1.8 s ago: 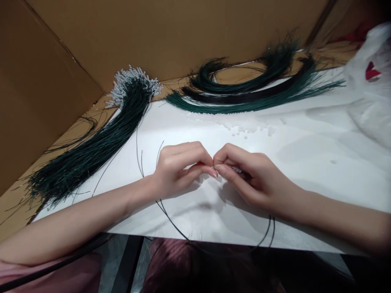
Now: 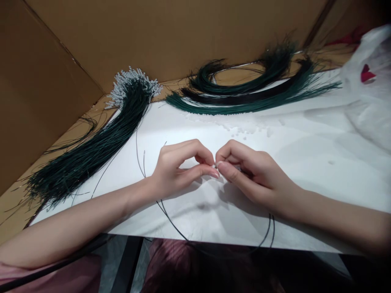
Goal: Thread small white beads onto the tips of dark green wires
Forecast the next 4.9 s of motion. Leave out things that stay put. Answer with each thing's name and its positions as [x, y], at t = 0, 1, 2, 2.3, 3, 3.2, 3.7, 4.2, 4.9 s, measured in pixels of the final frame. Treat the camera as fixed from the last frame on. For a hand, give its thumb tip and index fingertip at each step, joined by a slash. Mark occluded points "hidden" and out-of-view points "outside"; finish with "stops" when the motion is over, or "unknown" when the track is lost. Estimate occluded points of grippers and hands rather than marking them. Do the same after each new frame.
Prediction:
pair of dark green wires: [270, 232] [274, 235] [277, 233] [275, 234] [276, 233] [276, 230] [280, 231] [282, 235] [280, 241]
left hand: [224, 178]/[213, 168] [214, 166]/[215, 166] [213, 161]/[215, 159] [213, 159]/[214, 162] [219, 149]/[212, 164] [216, 152]/[212, 159] [214, 171]/[208, 162] [217, 179]/[215, 171] [216, 180]/[218, 173]
right hand: [219, 164]/[223, 172] [218, 160]/[225, 170] [217, 156]/[226, 165] [216, 157]/[226, 165] [225, 162]/[229, 167] [227, 154]/[232, 158] [222, 166]/[226, 171] [225, 169]/[227, 174] [229, 175]/[232, 184]

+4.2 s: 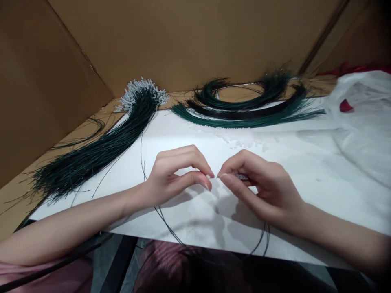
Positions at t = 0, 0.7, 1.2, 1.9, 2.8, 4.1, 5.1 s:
small white bead: hidden hidden [219, 183] [218, 174] stops
left hand: [214, 186]/[212, 179] [213, 187]/[215, 181] [218, 186]/[217, 183] [215, 179]/[222, 173] [218, 180]/[217, 176] stops
right hand: [222, 178]/[223, 182] [225, 183]/[227, 191] [223, 183]/[225, 188] [221, 174]/[222, 181] [224, 177]/[225, 187] [221, 179]/[227, 185] [222, 173]/[227, 183]

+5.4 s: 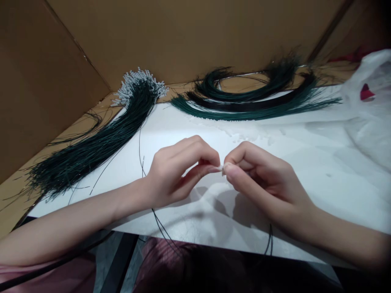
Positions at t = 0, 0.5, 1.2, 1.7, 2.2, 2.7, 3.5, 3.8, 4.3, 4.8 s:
pair of dark green wires: [270, 241] [270, 240] [270, 241] [271, 240] [281, 241] [285, 241] [282, 240] [281, 240] [279, 240] [277, 241]
small white bead: [221, 168] [221, 168] [219, 171] [217, 173] stops
left hand: [215, 171]/[219, 169] [214, 166]/[218, 171] [215, 174]/[220, 170] [220, 181]/[221, 175] [220, 189]/[218, 178] [221, 189]/[219, 176] [223, 193]/[218, 176] [218, 192]/[218, 176] [217, 185]/[219, 175] [215, 183]/[217, 174]
right hand: [228, 167]/[231, 179] [228, 166]/[233, 180] [226, 168]/[229, 182] [222, 171]/[226, 186] [221, 172]/[230, 191] [223, 172]/[230, 189] [221, 172]/[229, 188] [221, 174]/[229, 188] [222, 172]/[230, 187] [224, 174]/[232, 187]

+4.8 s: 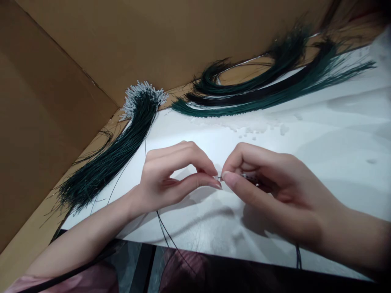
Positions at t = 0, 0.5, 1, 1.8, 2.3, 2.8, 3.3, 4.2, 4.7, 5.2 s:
pair of dark green wires: [299, 257] [297, 257] [296, 256] [294, 256] stops
left hand: [218, 187]/[218, 178] [222, 197]/[220, 178] [222, 189]/[220, 182] [218, 185]/[219, 181] [218, 184]/[220, 182] [220, 193]/[220, 182] [220, 190]/[218, 181] [221, 183]/[220, 182] [226, 185]/[222, 184] [222, 178]/[221, 186]
right hand: [227, 176]/[237, 191] [224, 182]/[236, 193] [223, 185]/[230, 193] [223, 185]/[230, 194] [223, 186]/[230, 195] [224, 185]/[229, 195] [226, 184]/[229, 193] [227, 182]/[230, 191] [228, 184]/[232, 191] [230, 184]/[230, 191]

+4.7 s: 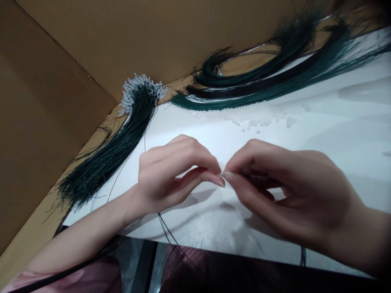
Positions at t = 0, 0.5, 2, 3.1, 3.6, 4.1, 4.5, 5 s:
left hand: [230, 181]/[225, 180] [225, 174]/[224, 182] [229, 190]/[226, 173] [227, 188]/[228, 175] [227, 187]/[227, 172] [220, 178]/[221, 169] [221, 176]/[220, 172] [222, 176]/[223, 173]
right hand: [232, 180]/[235, 188] [233, 180]/[233, 187] [235, 175]/[233, 184] [231, 176]/[230, 182] [234, 176]/[231, 183] [237, 173]/[226, 178] [237, 169]/[226, 171] [237, 169]/[226, 174]

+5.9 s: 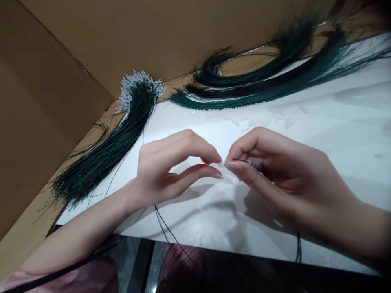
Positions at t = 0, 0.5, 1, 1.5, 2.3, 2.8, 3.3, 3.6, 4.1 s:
left hand: [225, 186]/[227, 166] [227, 179]/[222, 170] [222, 175]/[226, 172] [225, 176]/[227, 174] [225, 176]/[230, 175] [226, 177]/[226, 171] [223, 174]/[227, 173] [221, 170]/[229, 176] [216, 163]/[228, 177]
right hand: [226, 167]/[232, 169] [227, 168]/[231, 170] [239, 167]/[229, 172] [238, 170]/[228, 173] [241, 168]/[226, 176] [238, 168]/[226, 174] [238, 168]/[225, 172] [242, 167]/[226, 176] [240, 170]/[230, 179]

